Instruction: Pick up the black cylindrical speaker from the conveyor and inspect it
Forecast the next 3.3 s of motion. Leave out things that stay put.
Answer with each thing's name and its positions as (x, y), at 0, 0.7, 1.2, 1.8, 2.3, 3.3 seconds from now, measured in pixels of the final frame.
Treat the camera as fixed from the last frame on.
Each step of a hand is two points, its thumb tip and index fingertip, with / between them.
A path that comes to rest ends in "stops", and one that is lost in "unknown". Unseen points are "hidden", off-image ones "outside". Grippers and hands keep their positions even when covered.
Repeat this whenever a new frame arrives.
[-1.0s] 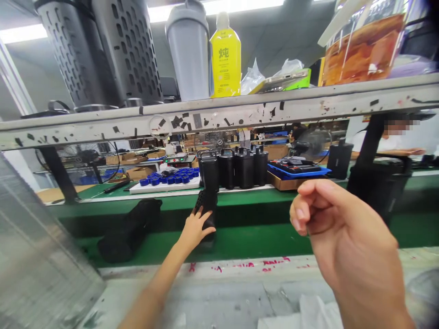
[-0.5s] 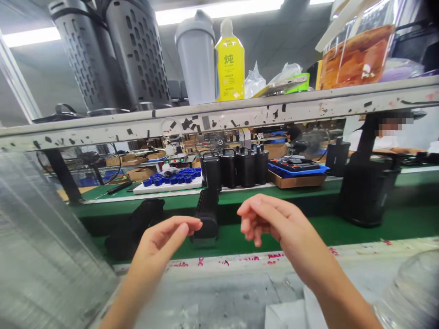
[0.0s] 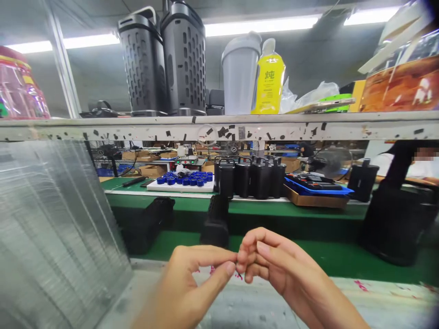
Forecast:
left hand: (239, 262)/(249, 258) (227, 256)/(236, 278) (215, 246)/(221, 259) (236, 259)/(245, 269) (235, 266)/(247, 285) (220, 249)/(227, 253)
right hand: (255, 239)/(245, 248) (247, 242)/(236, 249) (244, 242)/(232, 245) (255, 237)/(249, 254) (255, 244)/(254, 264) (255, 241)/(244, 251)

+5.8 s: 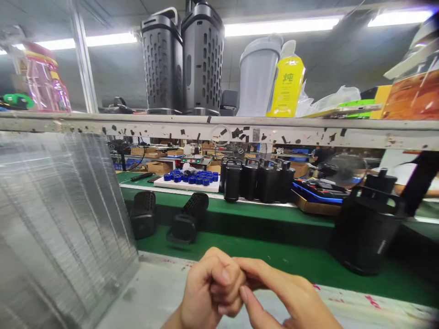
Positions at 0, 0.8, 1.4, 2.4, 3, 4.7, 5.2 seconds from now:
left hand: (232, 281)/(212, 289) (231, 275)/(212, 282) (234, 271)/(216, 284) (232, 275)/(215, 287) (232, 281)/(218, 292) (232, 277)/(214, 287) (240, 252)/(237, 264)
right hand: (243, 300)/(222, 277) (240, 293)/(224, 282) (237, 291)/(228, 282) (232, 296)/(228, 287) (238, 304)/(231, 290) unknown

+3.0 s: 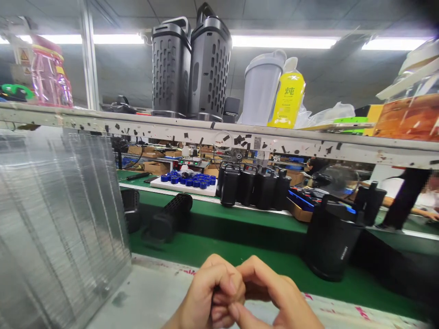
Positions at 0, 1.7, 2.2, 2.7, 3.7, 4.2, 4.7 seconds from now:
left hand: (231, 287)/(216, 297) (231, 283)/(212, 292) (239, 257)/(234, 270) (245, 273)/(255, 285) (217, 243)/(225, 251) (231, 256)/(233, 269) (244, 255)/(243, 272)

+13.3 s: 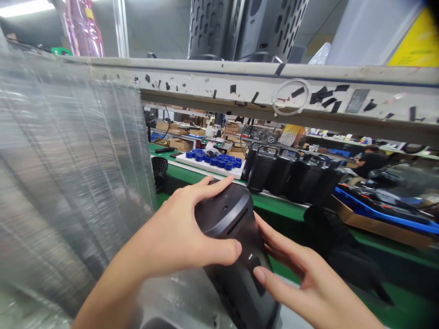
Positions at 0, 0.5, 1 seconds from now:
black cylindrical speaker: (235, 254) (237, 255) (239, 245)
left hand: (242, 244)/(233, 178) (244, 249)/(227, 181) (247, 190)/(226, 173)
right hand: (256, 263)/(249, 215) (255, 265)/(250, 214) (231, 282)/(263, 197)

